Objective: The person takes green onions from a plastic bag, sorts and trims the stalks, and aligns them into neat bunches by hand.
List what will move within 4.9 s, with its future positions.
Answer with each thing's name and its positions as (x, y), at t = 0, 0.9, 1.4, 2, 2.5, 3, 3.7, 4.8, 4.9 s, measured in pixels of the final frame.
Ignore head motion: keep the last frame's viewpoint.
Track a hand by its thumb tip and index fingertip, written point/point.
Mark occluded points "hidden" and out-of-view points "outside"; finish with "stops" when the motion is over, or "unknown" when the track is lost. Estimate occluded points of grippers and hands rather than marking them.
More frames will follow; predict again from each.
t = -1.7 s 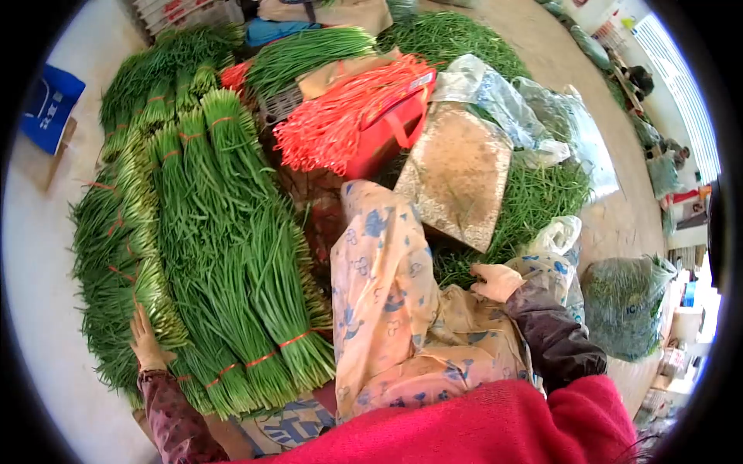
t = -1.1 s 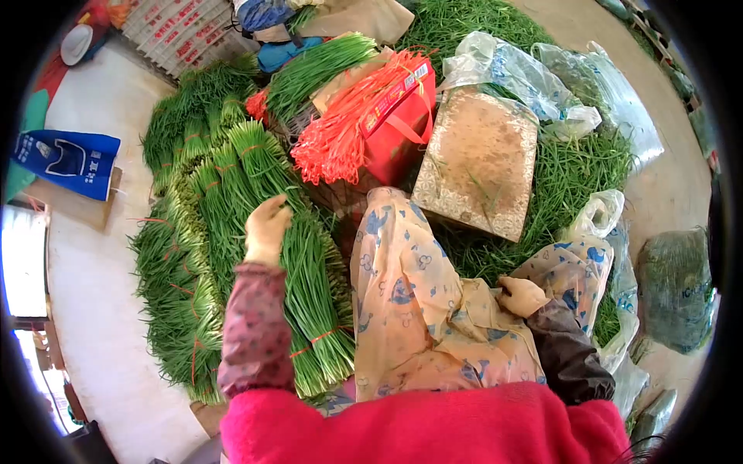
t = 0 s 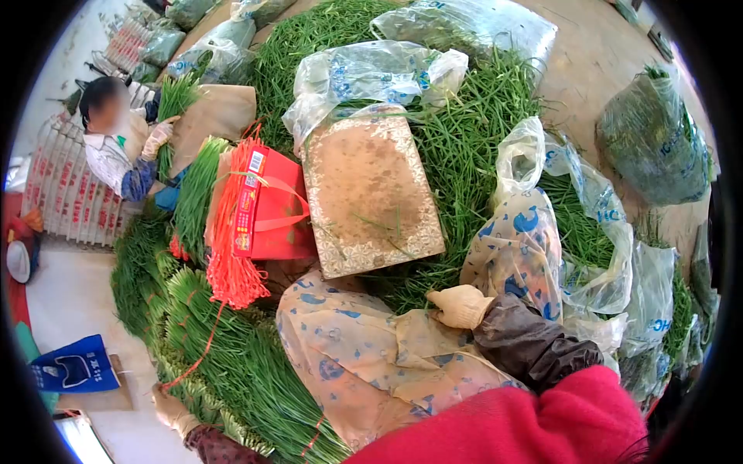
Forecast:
red tying string: (207, 346) (344, 212) (438, 157) stops
untied bunch of green onions: hidden hidden (579, 203) (563, 204) (568, 185) (574, 185) (591, 174) (662, 152) hidden
clear plastic bag with blue lettering: (575, 220) (575, 220) (575, 220) (557, 220) (546, 229) stops
left hand: (162, 388)/(160, 384) (339, 173)/(339, 168) (544, 204)/(558, 204) (492, 197)/(488, 198) (469, 201)/(469, 192) (541, 216)/(535, 187) (555, 206)/(554, 193) (531, 300)/(547, 290) (509, 293)/(545, 283)
right hand: (440, 313)/(435, 300) (574, 240)/(582, 226) (506, 201)/(509, 194) (505, 213)/(502, 206) (539, 209)/(544, 189) (545, 223)/(553, 186) (550, 196)/(554, 181) (636, 118)/(643, 98) (608, 160)/(615, 120)

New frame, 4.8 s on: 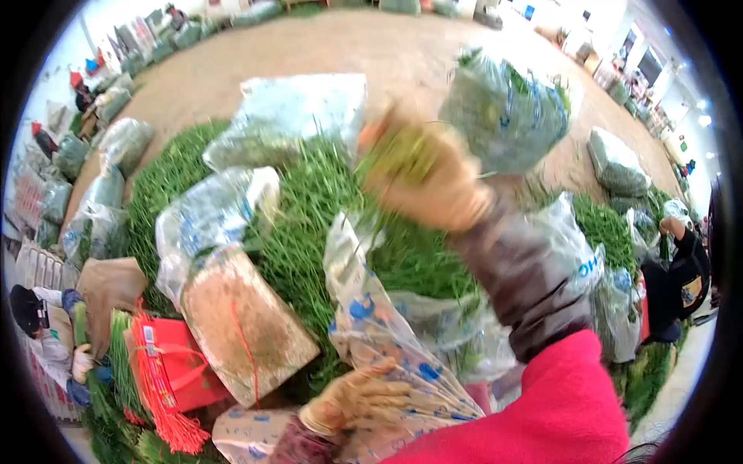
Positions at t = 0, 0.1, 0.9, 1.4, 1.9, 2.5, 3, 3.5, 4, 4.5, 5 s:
untied bunch of green onions: (409, 191) (328, 224) (236, 391) (223, 385) (113, 357) (156, 329) (148, 336) (215, 354) (231, 405) (270, 431) (293, 449)
left hand: (325, 399)/(390, 360) (311, 398)/(388, 354) (266, 390)/(292, 368) (284, 396)/(292, 367) (182, 334)/(188, 306) (210, 306)/(172, 277) (248, 423)/(263, 368) (209, 367)/(242, 307) (289, 368)/(300, 356) (302, 458)/(297, 439) outside
right hand: (377, 173)/(373, 147) (316, 270)/(283, 247) (323, 457)/outside (283, 348)/(265, 336) (192, 340)/(175, 315) (167, 301)/(165, 278) (158, 299)/(161, 280) (249, 338)/(243, 311) (348, 378)/(322, 311) (287, 366)/(312, 312) (305, 334)/(312, 328)

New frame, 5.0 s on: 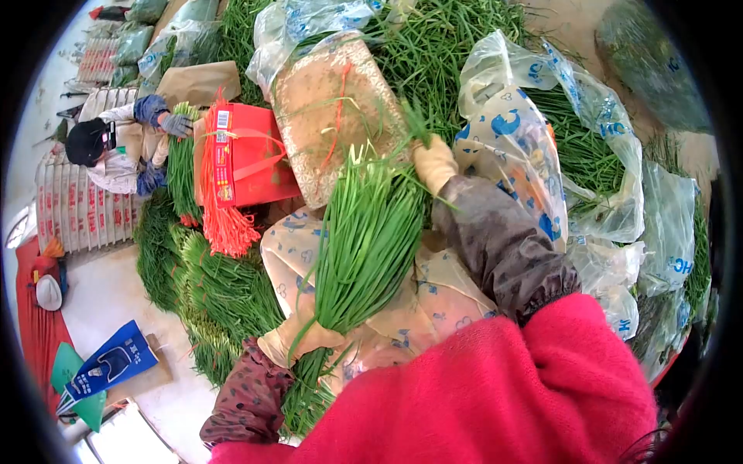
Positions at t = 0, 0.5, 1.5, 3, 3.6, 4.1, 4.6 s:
untied bunch of green onions: (352, 273) (329, 298) (339, 300) (315, 280) (309, 280) (323, 282) (328, 282)
left hand: (347, 343)/(357, 315) (318, 374)/(325, 345) (327, 346)/(327, 329) (315, 341)/(318, 321) (313, 341)/(316, 318) (323, 335)/(321, 312) (320, 339)/(326, 313)
right hand: (413, 139)/(422, 137) (440, 93)/(443, 88) (391, 231)/(376, 208) (434, 90)/(414, 98) (379, 199)/(366, 188) (350, 231)/(344, 224) (425, 126)/(425, 115)

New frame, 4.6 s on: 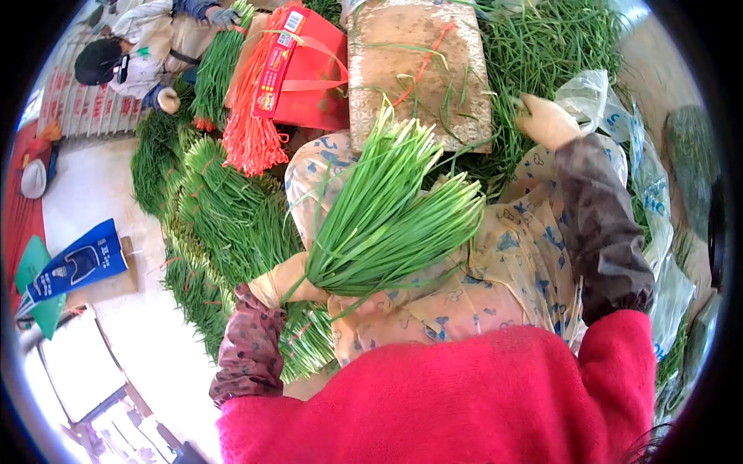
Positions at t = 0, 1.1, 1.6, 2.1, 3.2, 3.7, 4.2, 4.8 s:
untied bunch of green onions: (360, 238) (375, 235) (349, 221) (315, 216) (340, 246) (347, 246) stops
left hand: (333, 299)/(347, 272) (334, 284)/(348, 261) (306, 286)/(304, 255) (258, 264)/(286, 224) (294, 285)/(322, 260) (296, 290)/(316, 264) (301, 295)/(310, 260) (306, 278)/(309, 253)
right hand: (519, 121)/(520, 109) (433, 170)/(440, 107) (469, 132)/(458, 117) (525, 101)/(528, 90) (389, 249)/(395, 221) (481, 132)/(478, 136) (430, 226)/(433, 190) (438, 152)/(445, 121)

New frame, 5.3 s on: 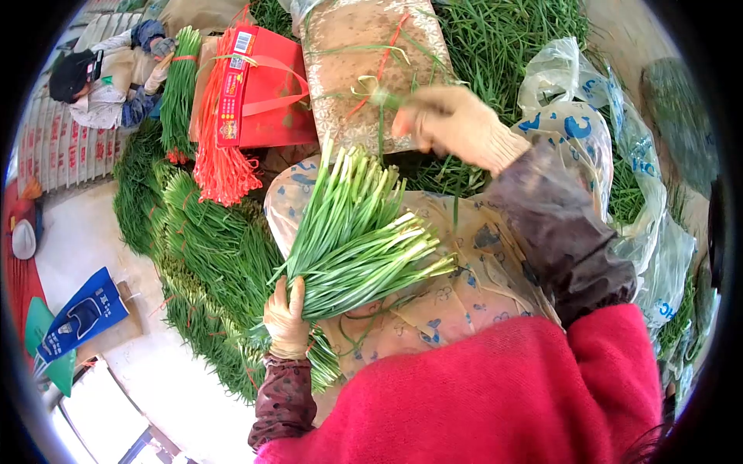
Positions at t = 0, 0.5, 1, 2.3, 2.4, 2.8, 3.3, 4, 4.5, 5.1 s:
untied bunch of green onions: (331, 255) (333, 254) (333, 254) (296, 238) (301, 237) (299, 233) (343, 238) (429, 286) (416, 282) (406, 289)
left hand: (300, 305)/(298, 277) (296, 305)/(300, 274) (300, 293)/(294, 266) (312, 301)/(304, 271) (314, 300)/(305, 268) (312, 298)/(308, 271) (314, 309)/(299, 264) (401, 309)/(413, 208) (405, 300)/(422, 258) (396, 296)/(404, 265)
right hand: (411, 102)/(407, 109) (394, 190)/(395, 181) (421, 163)/(407, 107) (379, 225)/(376, 224) (409, 159)/(405, 156) (461, 162)/(457, 141) (369, 135)/(342, 157) (473, 141)/(401, 187) (491, 191)/(487, 155) (437, 243)/(455, 222)

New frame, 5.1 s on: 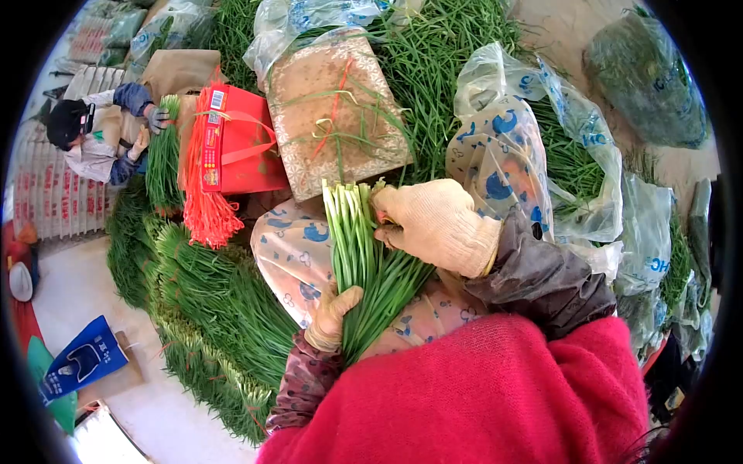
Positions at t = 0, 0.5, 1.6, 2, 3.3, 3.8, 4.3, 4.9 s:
untied bunch of green onions: (371, 288) (379, 282) (374, 274) (385, 264) (378, 279) (366, 281) (364, 278) (351, 276)
left hand: (361, 292)/(368, 270) (364, 288)/(372, 268) (353, 291)/(365, 263) (374, 275)/(380, 239) (360, 303)/(366, 262) (342, 290)/(362, 266) (331, 290)/(352, 267) (340, 299)/(341, 261)
right hand: (382, 235)/(395, 216) (397, 215)/(406, 204) (395, 212)/(385, 156) (412, 134)/(415, 123) (407, 225)/(408, 192) (480, 175)/(471, 150) (440, 211)/(433, 206) (420, 238)/(372, 161)

